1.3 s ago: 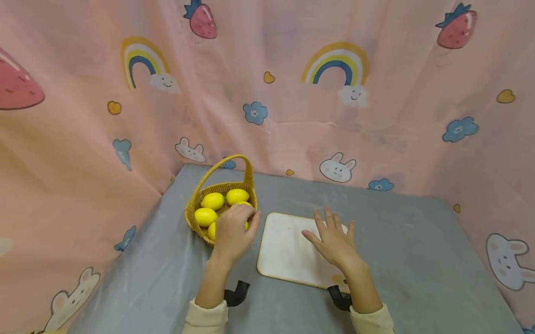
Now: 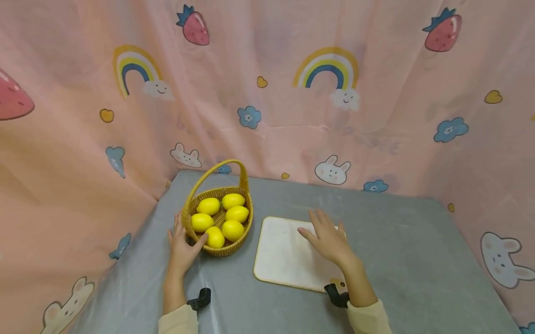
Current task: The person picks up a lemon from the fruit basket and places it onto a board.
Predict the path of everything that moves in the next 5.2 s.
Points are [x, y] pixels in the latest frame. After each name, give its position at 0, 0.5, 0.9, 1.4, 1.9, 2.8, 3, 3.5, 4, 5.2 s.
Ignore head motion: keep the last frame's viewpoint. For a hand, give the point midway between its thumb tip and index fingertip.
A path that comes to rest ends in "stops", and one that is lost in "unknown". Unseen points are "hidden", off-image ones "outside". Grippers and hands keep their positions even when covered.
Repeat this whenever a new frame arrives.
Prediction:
yellow lemon: [232, 230] [232, 230] [232, 230] [232, 230] [230, 229] [230, 224] [235, 219] [282, 220] [322, 232] [337, 238]
right hand: [311, 219] [287, 208] [254, 211] [235, 217] [234, 228] [234, 219] [242, 213] [284, 215] [323, 224] [337, 231]

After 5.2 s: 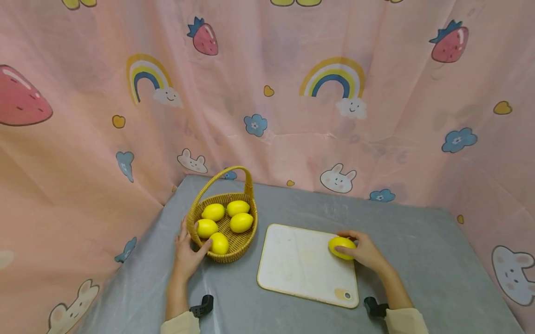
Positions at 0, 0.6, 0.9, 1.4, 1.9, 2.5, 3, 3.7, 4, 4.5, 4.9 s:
yellow lemon: [342, 248] [334, 259] stops
yellow lemon: [242, 223] [242, 223] [242, 223] [242, 223] [238, 223] [234, 230] [234, 233] [242, 221] [259, 219] [280, 228] [280, 233]
right hand: [342, 239] [321, 218] [287, 213] [255, 215] [242, 220] [238, 228] [237, 232] [245, 215] [263, 213] [282, 222] [281, 226]

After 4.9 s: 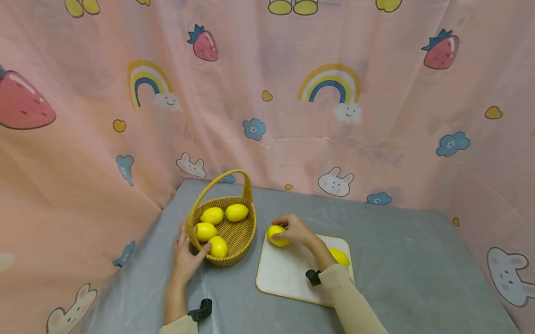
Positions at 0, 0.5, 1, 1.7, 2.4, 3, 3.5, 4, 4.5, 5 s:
yellow lemon: [217, 247] [217, 247] [217, 247] [217, 247] [218, 247] [216, 244] [217, 247] [226, 239] [246, 228] [290, 224]
right hand: [279, 229] [277, 230] [275, 221] [241, 220] [222, 239] [217, 244] [220, 246] [227, 234] [249, 222] [292, 217]

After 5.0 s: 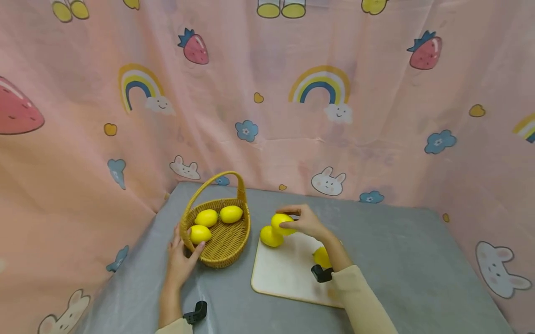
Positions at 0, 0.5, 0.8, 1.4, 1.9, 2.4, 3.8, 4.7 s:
yellow lemon: [283, 224] [298, 234] [299, 239] stops
yellow lemon: [231, 214] [231, 214] [231, 214] [231, 214] [231, 214] [231, 214] [228, 217] [223, 237]
right hand: [285, 217] [299, 229] [298, 232] [299, 233] [289, 219] [254, 213] [233, 220] [226, 239]

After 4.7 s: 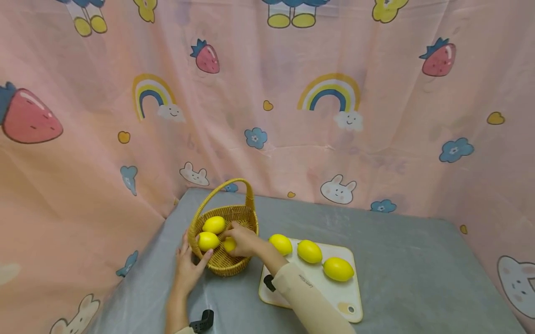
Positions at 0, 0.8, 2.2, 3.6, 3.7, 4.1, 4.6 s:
yellow lemon: [231, 244] [256, 241] [343, 300] [331, 301] stops
right hand: [234, 246] [260, 239] [344, 296] [328, 270] [316, 261] [257, 228] [225, 233]

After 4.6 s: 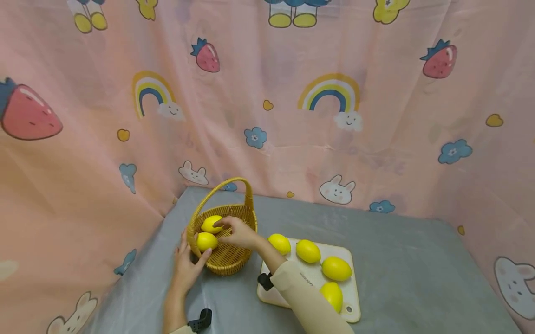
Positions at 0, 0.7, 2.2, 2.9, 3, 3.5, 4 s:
yellow lemon: [206, 241] [204, 243] [251, 225] [294, 255] [296, 259] [300, 274] [301, 282]
right hand: [224, 232] [211, 248] [255, 229] [297, 259] [299, 263] [303, 278] [303, 288]

